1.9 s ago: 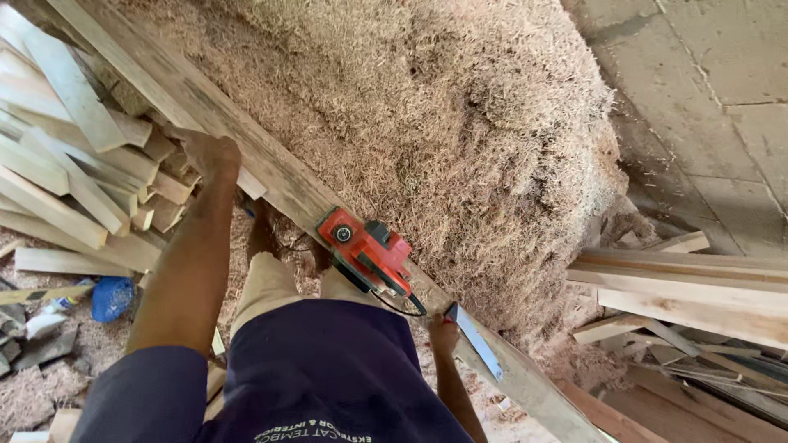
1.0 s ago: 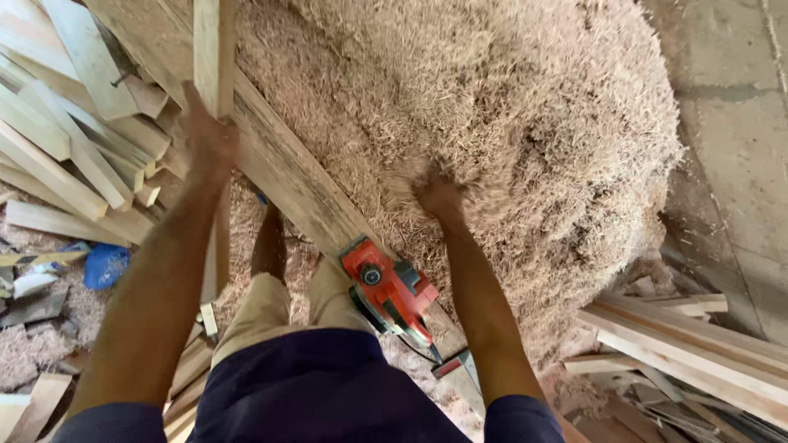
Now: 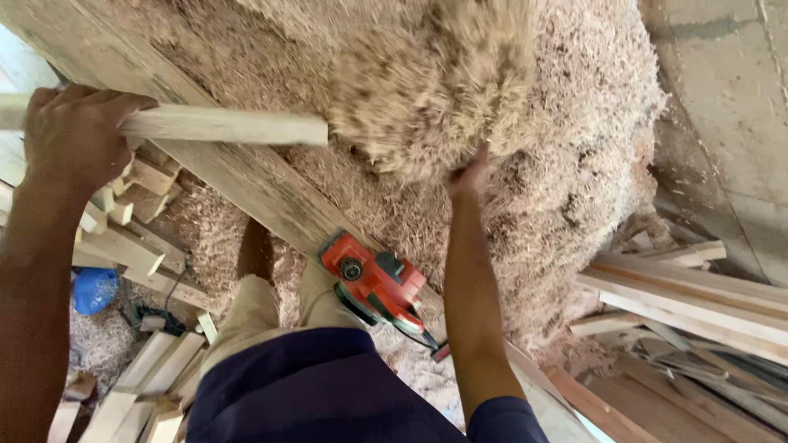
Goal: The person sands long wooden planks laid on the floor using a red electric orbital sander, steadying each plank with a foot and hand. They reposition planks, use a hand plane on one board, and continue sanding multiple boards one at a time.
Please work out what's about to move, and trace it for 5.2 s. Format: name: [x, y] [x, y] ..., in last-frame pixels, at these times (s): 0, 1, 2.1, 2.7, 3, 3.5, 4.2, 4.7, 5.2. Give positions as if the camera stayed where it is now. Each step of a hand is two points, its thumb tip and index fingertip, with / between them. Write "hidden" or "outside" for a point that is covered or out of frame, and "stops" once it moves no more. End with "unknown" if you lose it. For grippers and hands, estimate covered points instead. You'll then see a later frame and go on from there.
pale wooden plank: [105, 118] [113, 68] [111, 36] [82, 40] [82, 40] [102, 54] [52, 20] [33, 55] [33, 55]
dark wooden marking gauge: hidden hidden [426, 78] [333, 97] [355, 129] [276, 56] [296, 51] [354, 89] [317, 181]
clump of wood shavings: [425, 98] [448, 11] hidden hidden hidden hidden hidden hidden hidden
left hand: [124, 131]/[144, 111] [159, 111]/[192, 104] [177, 98]/[194, 66] [304, 106]/[307, 100] [360, 158]/[368, 156] [304, 178]/[251, 166] [271, 164]/[215, 160] [304, 146]/[293, 101] [304, 210]/[317, 211]
right hand: [462, 139]/[480, 132] [437, 18]/[431, 24] [462, 122]/[452, 115] [371, 105]/[408, 69] [346, 144]/[384, 107] [315, 105]/[318, 122] [303, 40]/[305, 24] [382, 124]/[363, 111] [297, 211]/[320, 152]

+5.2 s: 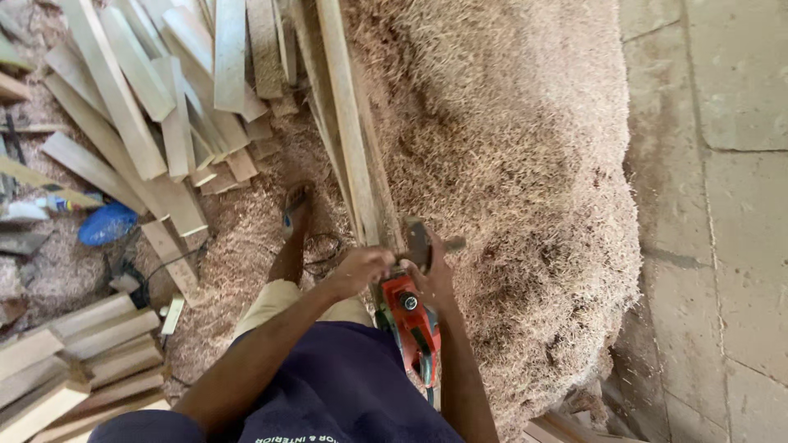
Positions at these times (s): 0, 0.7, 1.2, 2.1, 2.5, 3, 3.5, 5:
pale wooden plank: [347, 121] [344, 113] [340, 104] [314, 36] [313, 32] [316, 41] [331, 50] [367, 71]
dark wooden marking gauge: [420, 246] [378, 180] [370, 145] [349, 87] [332, 17] outside outside [386, 155]
left hand: [389, 261]/[393, 266] [382, 219]/[371, 195] [382, 242]/[351, 198] [367, 161]/[341, 141] [365, 167]/[335, 140] [367, 173]/[339, 160] [360, 199]/[373, 183] outside/[374, 28]
right hand: [406, 259]/[427, 230] [361, 187]/[388, 163] [357, 149]/[382, 135] [328, 86]/[360, 65] [317, 27]/[350, 3] outside outside [341, 173]/[411, 104]

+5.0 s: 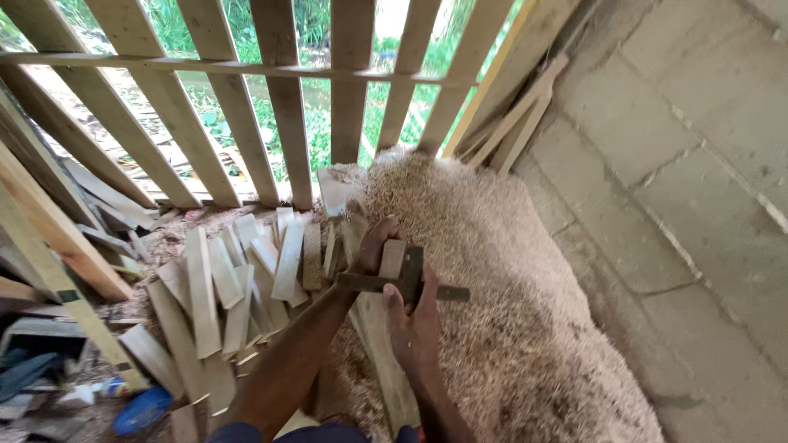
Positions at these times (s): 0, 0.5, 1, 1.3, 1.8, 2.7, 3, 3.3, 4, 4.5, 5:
pale wooden plank: [392, 258] [397, 261] [402, 272] [397, 295] [377, 295] [370, 301] [371, 308] [364, 324] [353, 326] [356, 304] [368, 280]
dark wooden marking gauge: [409, 281] [419, 285] [433, 290] [420, 288] [404, 278] [377, 270] [381, 344] [377, 262] [375, 239] [368, 266] [401, 399]
left hand: [389, 220]/[395, 237] [402, 277]/[404, 236] [410, 206]/[422, 220] [401, 195]/[413, 204] [369, 317]/[388, 330] [358, 338]/[382, 343] [358, 354]/[379, 358] [342, 368]/[364, 389] [327, 363]/[345, 380] [341, 332]/[362, 348] [357, 281]/[379, 294]
right hand: [389, 286]/[418, 259] [403, 273]/[428, 258] [427, 325]/[458, 264] [401, 309]/[434, 266] [391, 279]/[412, 272] [360, 261]/[383, 255] [357, 318]/[381, 317] [354, 245]/[382, 243] [353, 227]/[374, 226] [345, 257]/[376, 257] [382, 400]/[417, 373]

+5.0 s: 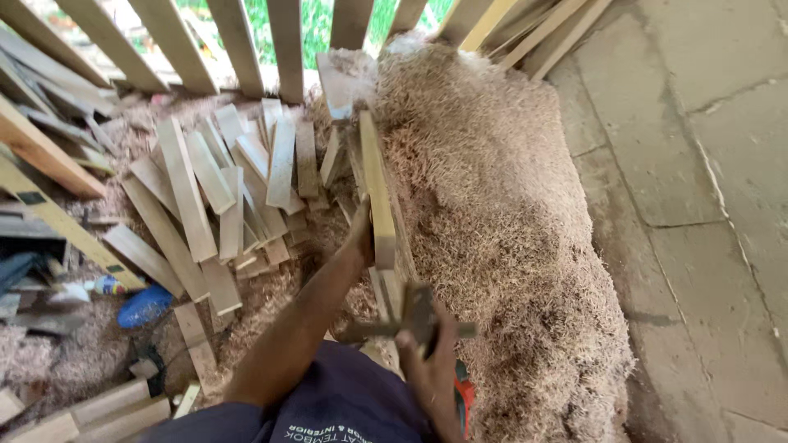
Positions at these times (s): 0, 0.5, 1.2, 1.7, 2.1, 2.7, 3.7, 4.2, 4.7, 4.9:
pale wooden plank: [378, 197] [396, 157] [400, 146] [387, 155] [384, 219] [379, 235] [374, 207] [368, 189] [372, 195] [371, 198]
red electric planer: [462, 394] [462, 394] [462, 394] [462, 394] [462, 394] [462, 394] [425, 325] [394, 208] [408, 273] [412, 301]
dark wooden marking gauge: [417, 322] [413, 176] [419, 177] [420, 196] [415, 265] [506, 267] stops
left hand: [367, 198]/[388, 211] [389, 118]/[401, 138] [419, 142]/[416, 138] [410, 180]/[408, 164] [385, 211]/[361, 219] [393, 278]/[350, 256] [365, 203]/[357, 207] [360, 203]/[351, 202] [361, 175]/[345, 181] [360, 174]/[346, 181]
right hand: [408, 331]/[437, 302] [396, 185]/[430, 155] [402, 161]/[438, 138] [396, 192]/[427, 177] [417, 272]/[439, 260] [451, 364]/[455, 359] [407, 362]/[408, 367] [377, 246]/[381, 252] [397, 328]/[401, 320] [405, 360]/[412, 353]

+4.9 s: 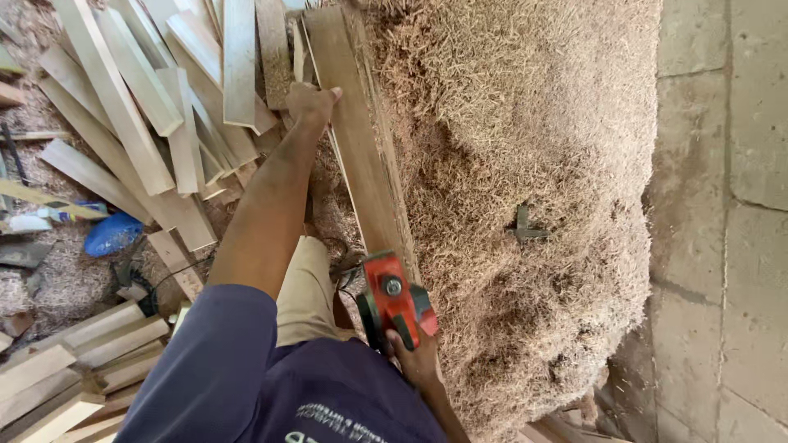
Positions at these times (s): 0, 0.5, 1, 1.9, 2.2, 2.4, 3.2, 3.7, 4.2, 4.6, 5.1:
red electric planer: [395, 308] [323, 79] [374, 223] [317, 92] [310, 69] [357, 226] [335, 163] [356, 215] [391, 345] [364, 245] [304, 48]
left hand: [340, 87]/[321, 97] [315, 50]/[302, 57] [385, 177]/[369, 150] [287, 115]/[281, 118] [237, 183]/[231, 179] [245, 227]/[238, 226] [243, 234]/[239, 235] [238, 227]/[231, 226] [262, 249]/[256, 248] [279, 218]/[277, 221] [252, 200]/[247, 202]
right hand: [390, 334]/[400, 319] [337, 136]/[348, 135] [357, 221]/[364, 204] [333, 130]/[341, 131] [315, 72]/[339, 91] [353, 201]/[362, 186] [343, 141]/[353, 150] [349, 170]/[363, 154] [383, 292]/[388, 279] [361, 208]/[366, 208] [312, 36]/[325, 60]

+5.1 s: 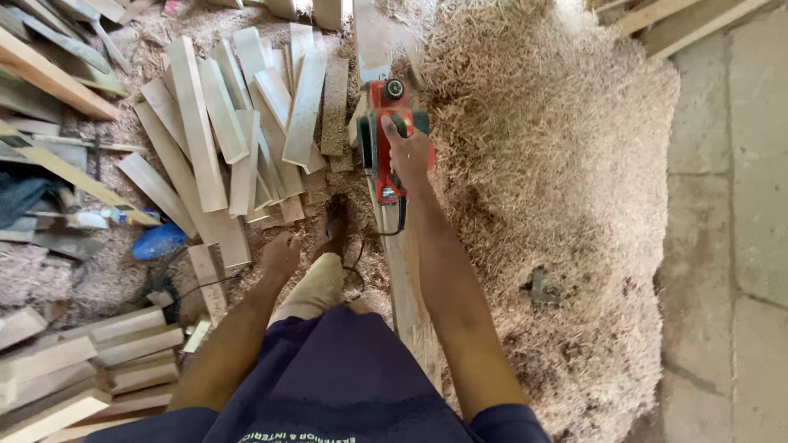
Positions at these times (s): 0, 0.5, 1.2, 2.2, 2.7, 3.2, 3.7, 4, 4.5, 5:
pale wooden plank: [394, 191] [394, 191] [394, 191] [400, 207] [417, 206] [395, 219] [403, 201] [399, 191] [399, 191] [397, 181]
red electric planer: [393, 133] [409, 318] [399, 152] [435, 400] [445, 411] [444, 402] [422, 376] [408, 327] [405, 255] [399, 174]
left hand: [298, 233]/[293, 234] [295, 262]/[288, 265] [262, 261]/[260, 266] [413, 279]/[394, 272] [431, 279]/[419, 278] [398, 291]/[394, 294] [394, 240]/[390, 247] [364, 230]/[367, 237] [364, 309]/[366, 312] [399, 259]/[392, 261]
right hand: [382, 113]/[387, 130] [398, 331]/[405, 319] [388, 139]/[394, 151] [431, 409]/[433, 412] [446, 402]/[446, 414] [446, 399]/[447, 413] [417, 394]/[424, 383] [399, 341]/[406, 336] [397, 262]/[403, 258] [397, 174]/[399, 188]

